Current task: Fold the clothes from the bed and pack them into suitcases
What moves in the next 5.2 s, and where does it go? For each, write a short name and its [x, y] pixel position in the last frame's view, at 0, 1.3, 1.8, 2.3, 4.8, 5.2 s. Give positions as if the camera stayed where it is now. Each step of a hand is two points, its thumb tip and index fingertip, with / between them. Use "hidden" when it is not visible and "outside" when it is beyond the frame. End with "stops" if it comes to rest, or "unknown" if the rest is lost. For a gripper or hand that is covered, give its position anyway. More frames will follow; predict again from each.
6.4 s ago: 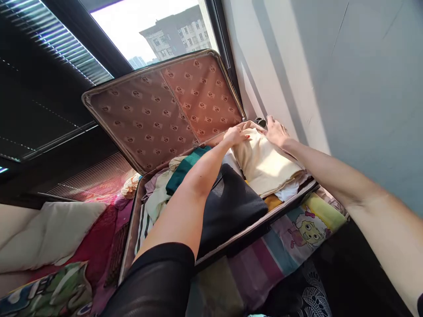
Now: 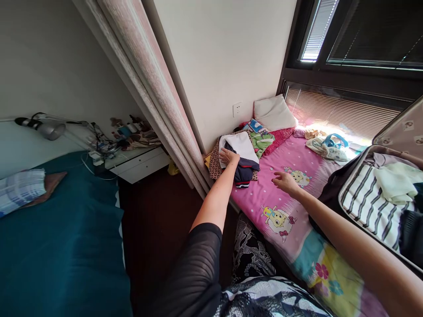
white and navy clothes bundle: [241, 156] hidden hidden outside hidden hidden
brown patterned garment: [215, 164] [215, 164] [215, 164] [215, 164] [232, 154] [241, 171]

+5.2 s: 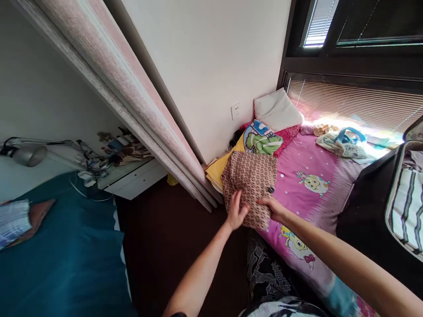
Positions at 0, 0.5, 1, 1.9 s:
brown patterned garment: [250, 185] [271, 221] [313, 260] outside
left hand: [247, 205]/[242, 192] [279, 241]/[266, 227] [318, 280]/[292, 239] outside
right hand: [259, 203]/[254, 199] [297, 253]/[290, 239] outside/[372, 295] outside

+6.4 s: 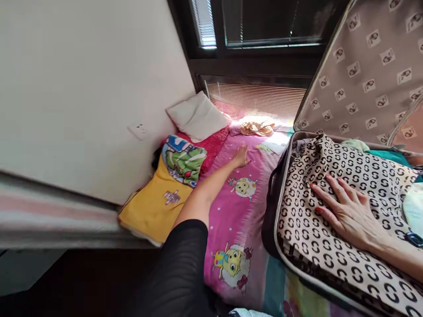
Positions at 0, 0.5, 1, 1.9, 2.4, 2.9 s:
peach underwear: [256, 129] [253, 123] [254, 152] outside outside outside
left hand: [252, 157]/[251, 150] [260, 137]/[255, 132] unknown
right hand: [319, 205]/[311, 187] [319, 208]/[309, 182] [316, 195]/[311, 180] [306, 298]/[299, 293] outside outside

